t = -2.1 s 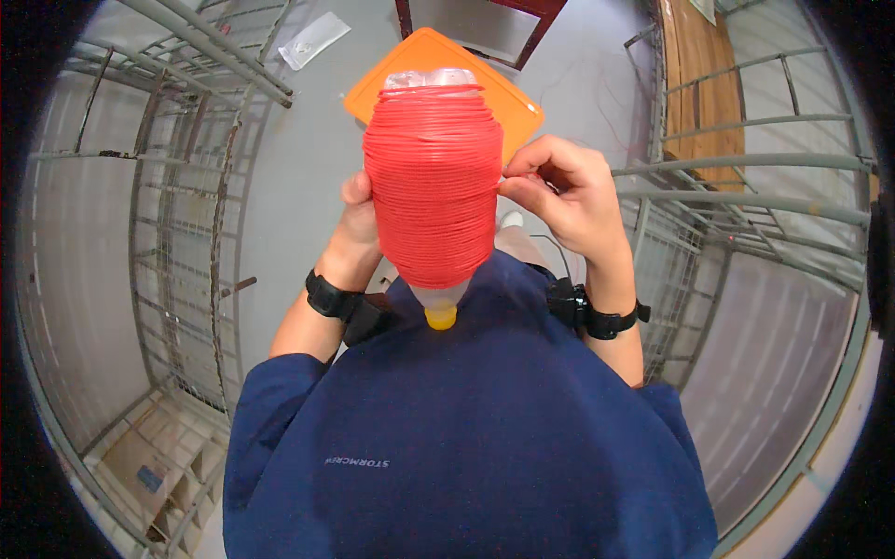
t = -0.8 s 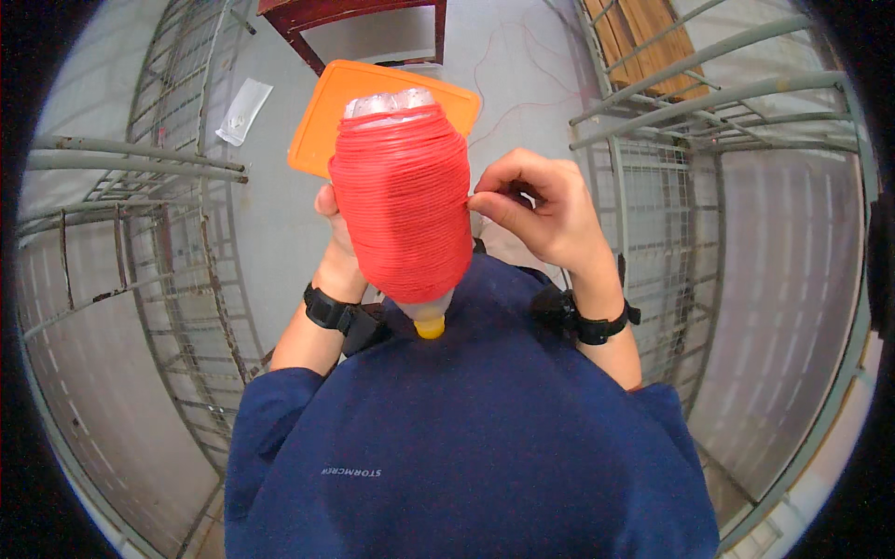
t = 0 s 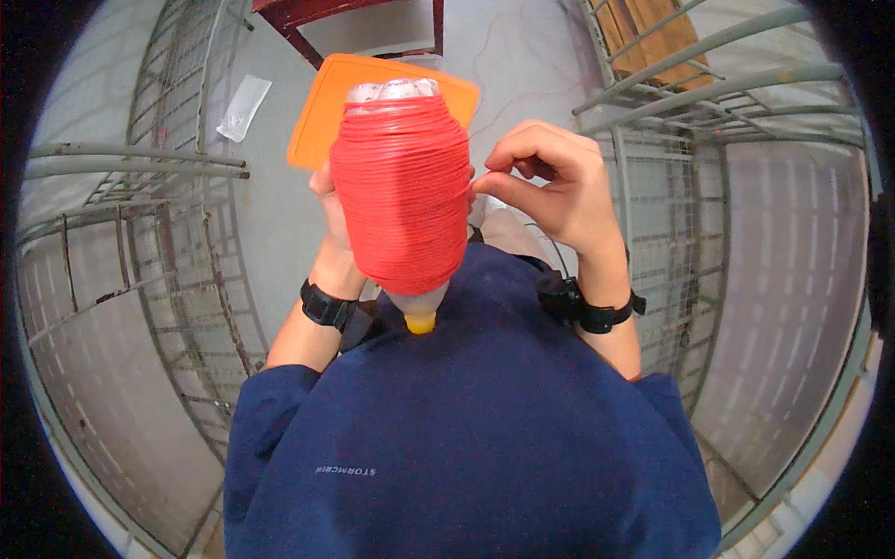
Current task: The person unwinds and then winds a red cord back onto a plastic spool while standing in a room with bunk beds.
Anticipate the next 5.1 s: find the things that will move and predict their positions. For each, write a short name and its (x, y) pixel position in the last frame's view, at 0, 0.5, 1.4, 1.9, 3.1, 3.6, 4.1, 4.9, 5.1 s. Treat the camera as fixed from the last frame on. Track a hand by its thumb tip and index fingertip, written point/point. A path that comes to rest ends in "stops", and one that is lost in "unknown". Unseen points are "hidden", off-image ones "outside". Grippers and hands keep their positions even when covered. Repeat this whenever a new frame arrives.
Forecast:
plastic bottle spool wound with red cord: (403, 196) (400, 190) (382, 196) (379, 202) (388, 196) (376, 201) (358, 286) (400, 315) (413, 282)
left hand: (295, 155)/(411, 128) (311, 183)/(429, 126) (290, 211)/(380, 123) (301, 199)/(413, 127) (300, 196)/(401, 133) (300, 221)/(384, 151) (303, 277)/(377, 246) (403, 336)/(387, 299) (414, 306)/(393, 268)
right hand: (479, 184)/(496, 167) (479, 174)/(482, 167) (438, 195)/(468, 183) (456, 194)/(466, 184) (455, 199)/(469, 194) (427, 215)/(456, 210) (661, 257)/(664, 261) (649, 297)/(644, 302) (649, 278)/(642, 284)

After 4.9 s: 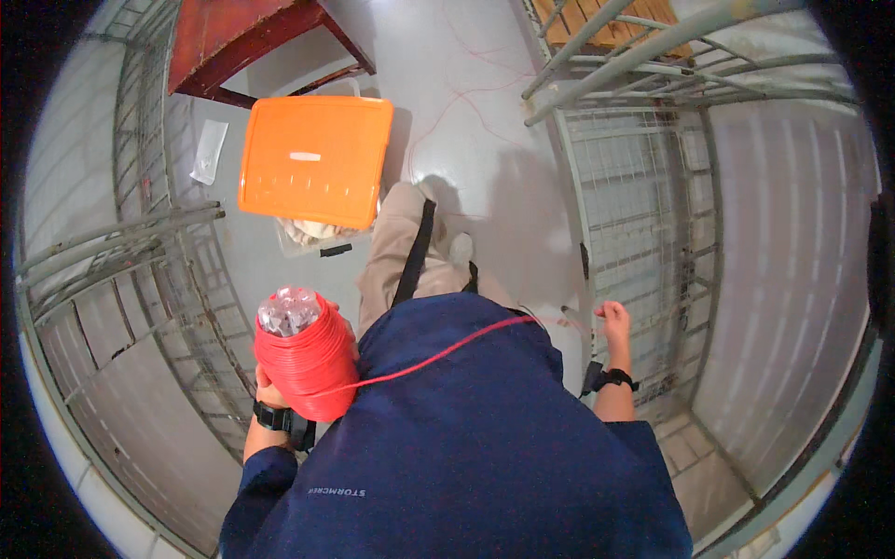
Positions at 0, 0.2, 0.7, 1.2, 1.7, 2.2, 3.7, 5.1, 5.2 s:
plastic bottle spool wound with red cord: (308, 356) (314, 328) (301, 163) (270, 73) (286, 15) outside outside hidden hidden
left hand: (310, 374)/(298, 343) (312, 350)/(299, 316) (263, 175)/(300, 155) (227, 72)/(300, 60) (243, 24)/(308, 6) outside outside unknown
right hand: (605, 302)/(600, 306) (601, 282)/(595, 288) (575, 168)/(568, 178) (558, 89)/(553, 103) (561, 61)/(555, 72) (544, 30)/(541, 39) outside outside outside

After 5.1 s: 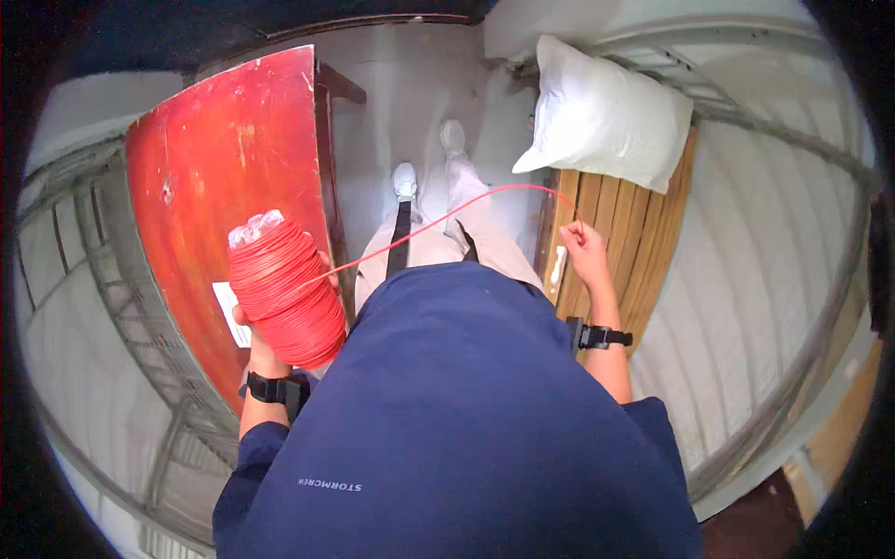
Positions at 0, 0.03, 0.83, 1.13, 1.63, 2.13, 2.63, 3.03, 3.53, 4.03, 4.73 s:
plastic bottle spool wound with red cord: (287, 295) (286, 295) (404, 411) (411, 436) (364, 470) (354, 488) (359, 475) (368, 475) (373, 478) (361, 462) (314, 312)
left hand: (223, 314)/(303, 239) (224, 321)/(299, 241) (396, 462)/(377, 374) (402, 469)/(390, 410) (370, 503)/(337, 449) (363, 511)/(321, 459) (366, 502)/(327, 444) (382, 503)/(331, 439) (378, 494)/(328, 466) (357, 491)/(318, 432) (278, 378)/(281, 271)
right hand: (560, 230)/(563, 237) (559, 221)/(562, 228) (414, 7)/outside (350, 123)/(346, 111) (348, 408)/(324, 411) (359, 484)/(350, 482) (358, 471)/(348, 464) (368, 478)/(360, 467) (374, 474)/(362, 468) (362, 463)/(340, 449) (318, 269)/(313, 246)

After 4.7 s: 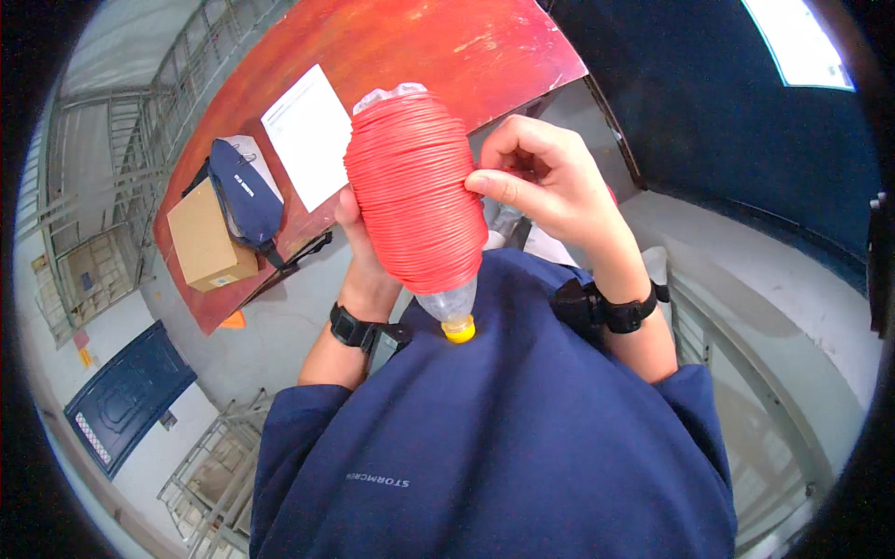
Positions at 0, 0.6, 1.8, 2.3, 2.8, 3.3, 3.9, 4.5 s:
plastic bottle spool wound with red cord: (417, 196) (447, 47) (466, 160) (381, 356) (383, 420) (389, 421) (447, 421) (499, 455)
left hand: (323, 190)/(414, 141) (368, 28)/(455, 31) (422, 209)/(429, 139) (365, 400)/(362, 327) (375, 462)/(364, 395) (385, 469)/(365, 409) (448, 470)/(423, 413) (509, 496)/(460, 427)
right hand: (474, 183)/(489, 169) (504, 45)/(521, 45) (510, 110)/(510, 97) (390, 315)/(393, 296) (359, 401)/(359, 392) (340, 392)/(341, 379) (387, 403)/(386, 389) (469, 437)/(470, 427)

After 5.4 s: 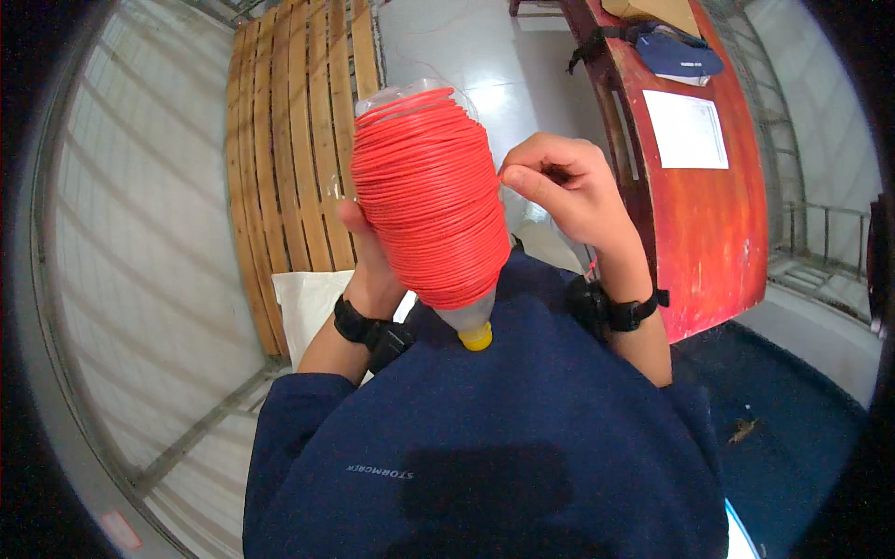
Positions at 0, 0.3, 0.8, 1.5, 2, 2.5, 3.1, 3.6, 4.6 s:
plastic bottle spool wound with red cord: (431, 201) (430, 197) (441, 203) (479, 198) (535, 195) (707, 203) (752, 192) (759, 122) (752, 96)
left hand: (324, 209)/(435, 141) (328, 181)/(440, 135) (331, 168)/(442, 131) (416, 185)/(480, 152) (494, 170)/(534, 155) (711, 173)/(683, 170) (759, 135)/(731, 166) (760, 67)/(754, 130) (755, 59)/(745, 110)
right hand: (506, 175)/(505, 177) (499, 184)/(505, 188) (504, 209)/(521, 202) (534, 207)/(547, 207) (583, 213)/(595, 215) (726, 238)/(717, 244) (766, 231)/(759, 242) (770, 159)/(771, 174) (767, 127)/(768, 139)

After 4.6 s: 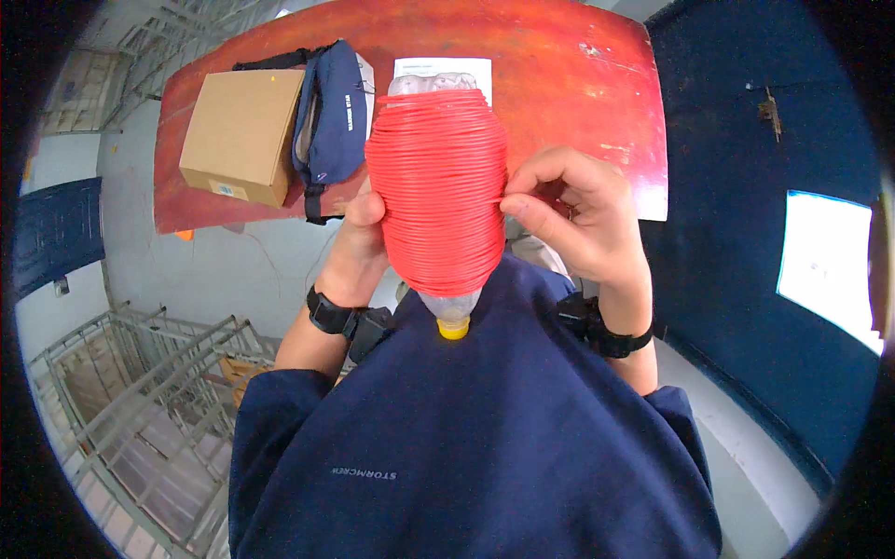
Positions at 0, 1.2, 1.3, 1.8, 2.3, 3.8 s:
plastic bottle spool wound with red cord: (438, 194) (446, 196) (451, 193) (476, 186) (589, 160) (609, 163)
left hand: (370, 197)/(444, 140) (345, 172)/(456, 129) (356, 180)/(461, 129) (391, 161)/(487, 124) (532, 119)/(563, 120) (514, 140)/(565, 133)
right hand: (500, 207)/(517, 197) (504, 224)/(531, 207) (506, 220)/(531, 202) (529, 212)/(544, 160) (644, 177)/(637, 118) (684, 206)/(699, 206)

